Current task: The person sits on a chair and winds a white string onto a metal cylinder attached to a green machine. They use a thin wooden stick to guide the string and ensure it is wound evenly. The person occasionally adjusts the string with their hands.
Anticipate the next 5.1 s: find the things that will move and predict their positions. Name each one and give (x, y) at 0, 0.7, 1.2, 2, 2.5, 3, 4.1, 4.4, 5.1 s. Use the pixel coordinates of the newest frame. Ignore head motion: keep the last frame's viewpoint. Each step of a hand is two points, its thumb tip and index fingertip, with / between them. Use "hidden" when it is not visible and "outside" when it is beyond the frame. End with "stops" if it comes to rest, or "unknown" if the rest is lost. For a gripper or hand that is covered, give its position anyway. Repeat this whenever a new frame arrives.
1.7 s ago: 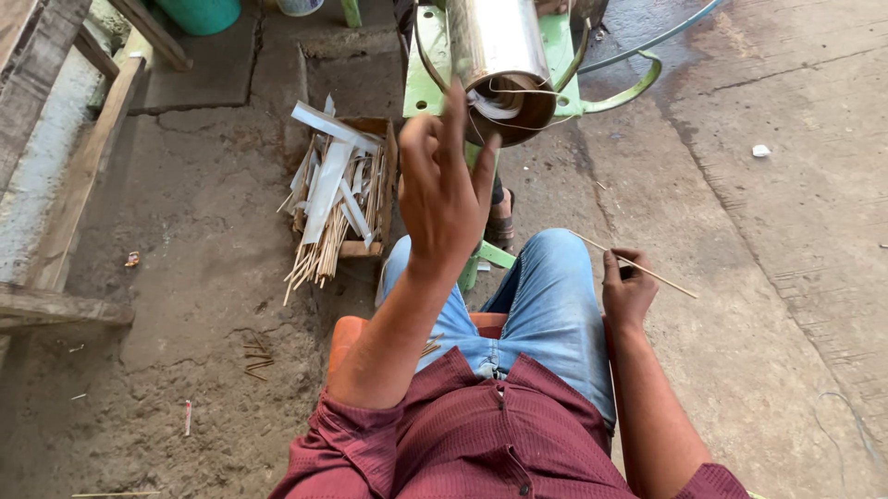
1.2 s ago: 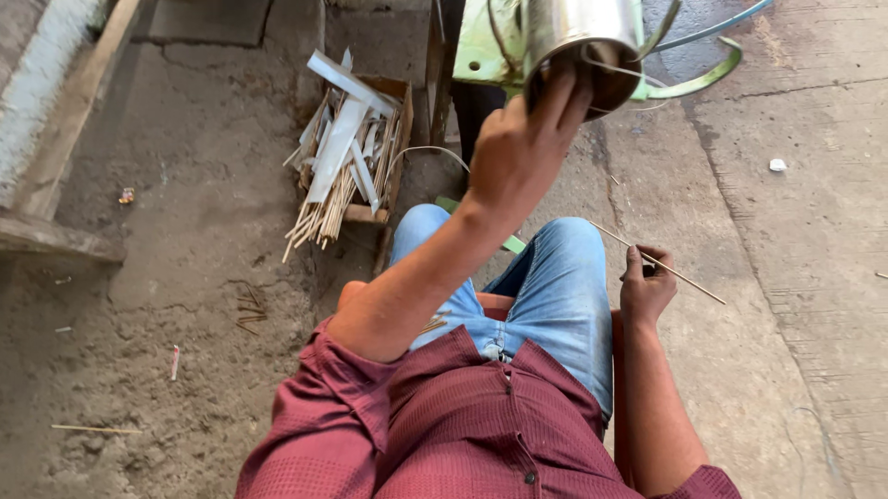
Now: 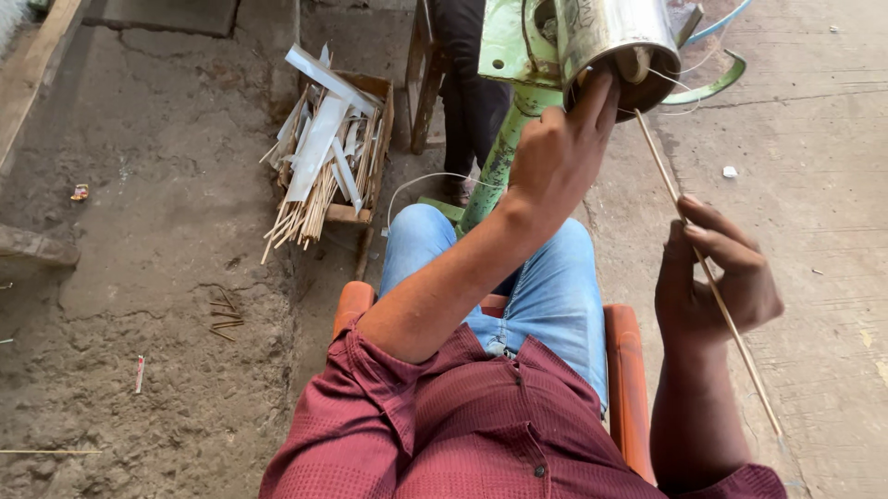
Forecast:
thin wooden stick: (705, 266) (722, 260) (713, 196) (703, 164) (710, 159) (670, 193) (642, 179) (645, 184) (653, 182)
shiny metal cylinder: (616, 49) (623, 55) (617, 57) (621, 55) (626, 53) (624, 44) (641, 28) (644, 26) (640, 56)
left hand: (580, 131)/(605, 84) (601, 122)/(602, 87) (605, 125)/(606, 92) (590, 125)/(610, 85) (606, 116)/(636, 52) (593, 126)/(633, 74) (603, 81)/(591, 1) (594, 86)/(592, 6) (589, 88)/(596, 60)
right hand: (679, 214)/(699, 236) (688, 205)/(709, 224) (669, 138)/(681, 157) (671, 112)/(673, 125) (659, 100)/(672, 118) (652, 123)/(662, 138) (623, 94)/(632, 61) (629, 95)/(635, 66) (650, 99)/(651, 122)

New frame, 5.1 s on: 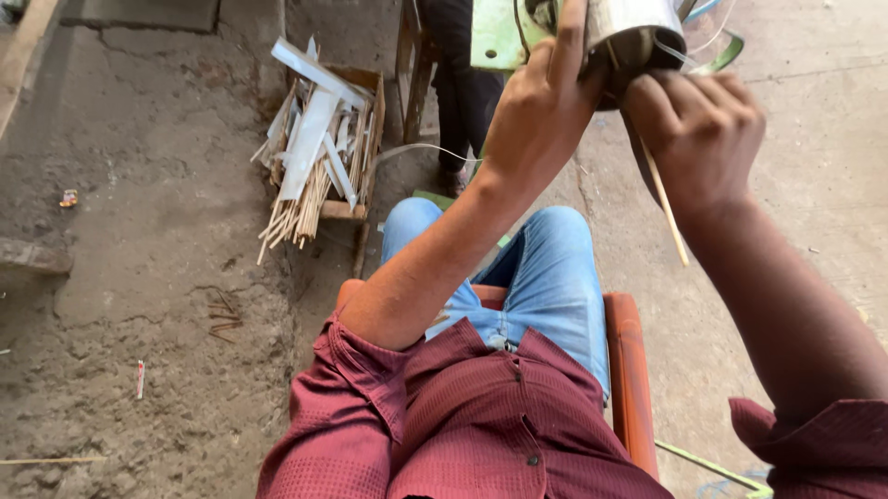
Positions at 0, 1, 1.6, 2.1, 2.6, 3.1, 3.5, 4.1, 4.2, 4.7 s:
thin wooden stick: (651, 166) (623, 153) (594, 133) (603, 135) (598, 139) (603, 134) (608, 135) (604, 138) (603, 138) (589, 130)
shiny metal cylinder: (633, 35) (621, 36) (601, 30) (598, 32) (590, 36) (599, 38) (600, 39) (599, 44) (599, 40) (593, 35)
left hand: (581, 71)/(588, 41) (582, 59)/(566, 16) (552, 61)/(557, 28) (533, 67)/(542, 24) (557, 60)/(552, 25) (567, 65)/(575, 15) (554, 62)/(572, 18) (559, 56)/(564, 24) (554, 63)/(557, 27) (560, 65)/(549, 27)
right hand: (645, 79)/(647, 103) (614, 91)/(622, 99) (603, 69)/(604, 68) (602, 85)/(603, 77) (597, 84)/(601, 85) (602, 89)/(607, 93) (603, 81)/(611, 89) (605, 80)/(615, 94) (608, 81)/(612, 90) (600, 70)/(603, 75)

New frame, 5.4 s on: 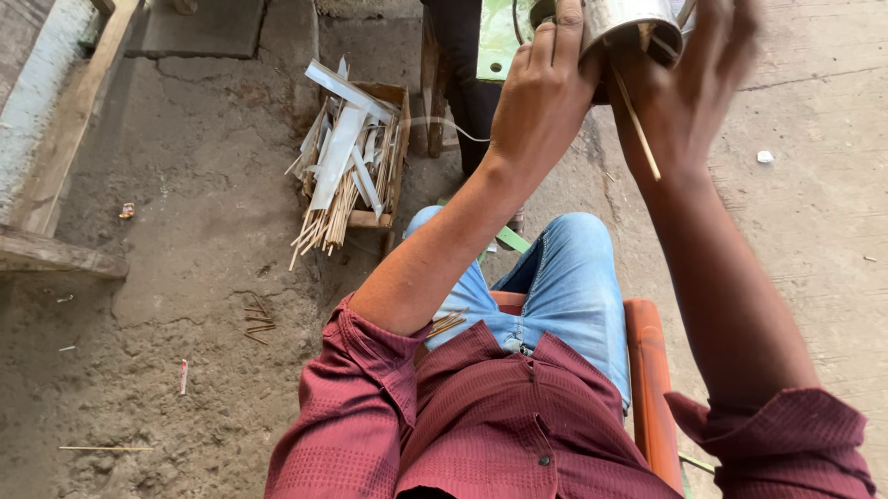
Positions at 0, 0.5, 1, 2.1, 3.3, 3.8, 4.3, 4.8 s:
thin wooden stick: (631, 111) (675, 190) (787, 265) (642, 159) (610, 110) (586, 133) (562, 123) (552, 156)
shiny metal cylinder: (629, 25) (618, 47) (604, 53) (576, 45) (553, 43) (570, 44) (576, 37) (573, 47)
white string: (666, 46) (666, 46) (648, 45) (545, 36) stops
left hand: (572, 66)/(575, 40) (594, 117)/(606, 46) (553, 55)/outside (541, 82)/(518, 77) (524, 133)/(524, 133) (536, 117)/(534, 88) (527, 80)/(518, 0) (525, 81)/(516, 6)
right hand: (624, 67)/(630, 53) (632, 100)/(645, 109) (721, 252)/(715, 240) (616, 115)/(628, 119) (583, 70)/(603, 87) (567, 74)/(583, 90) (546, 95)/(564, 59) (547, 87)/(560, 61)

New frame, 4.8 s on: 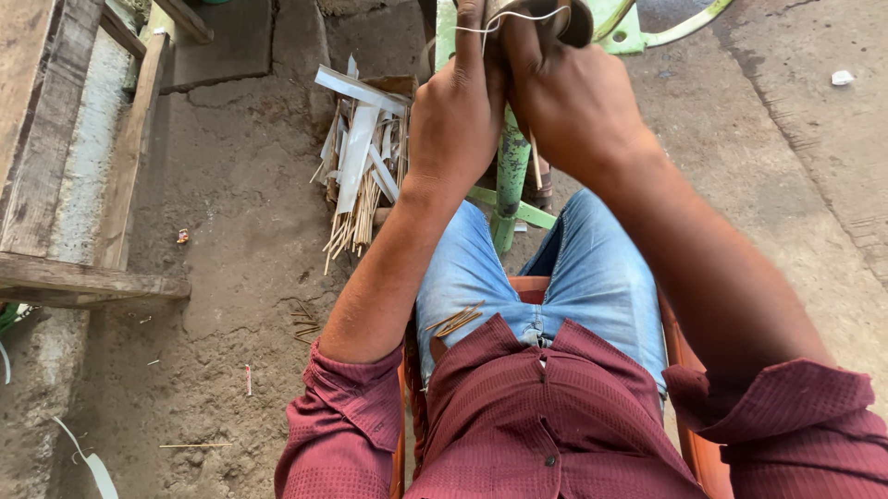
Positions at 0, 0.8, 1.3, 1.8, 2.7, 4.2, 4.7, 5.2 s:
thin wooden stick: (533, 146) (523, 106) hidden hidden (585, 146) (702, 192) (669, 81) (692, 138)
shiny metal cylinder: (537, 19) (535, 17) (531, 15) (537, 25) (528, 33) (566, 26) (592, 40) hidden
left hand: (496, 64)/outside (494, 61)/outside (491, 64)/outside (494, 56)/outside (492, 63)/outside (517, 29)/outside (576, 74)/(592, 9) unknown
right hand: (516, 71)/(523, 40) (521, 67)/(524, 55) (527, 61)/(525, 53) (531, 67)/(532, 67) (559, 135)/(575, 141) (696, 187)/(695, 174) (674, 92)/(685, 99) (683, 151)/(724, 161)

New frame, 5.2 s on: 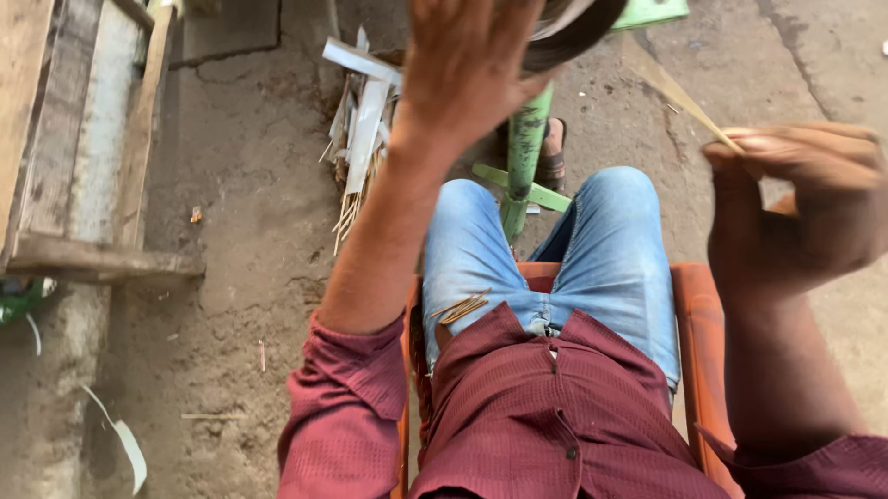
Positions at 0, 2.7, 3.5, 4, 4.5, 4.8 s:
thin wooden stick: (715, 129) hidden (626, 81) (609, 60) (593, 41) hidden
shiny metal cylinder: hidden (533, 26) (573, 25) (573, 23) (575, 18) outside
right hand: (703, 142)/(750, 156) (554, 32)/(550, 25) (665, 82)/(689, 103) (641, 38)/(645, 50) (615, 56)/(637, 76) (586, 2)/(605, 18)

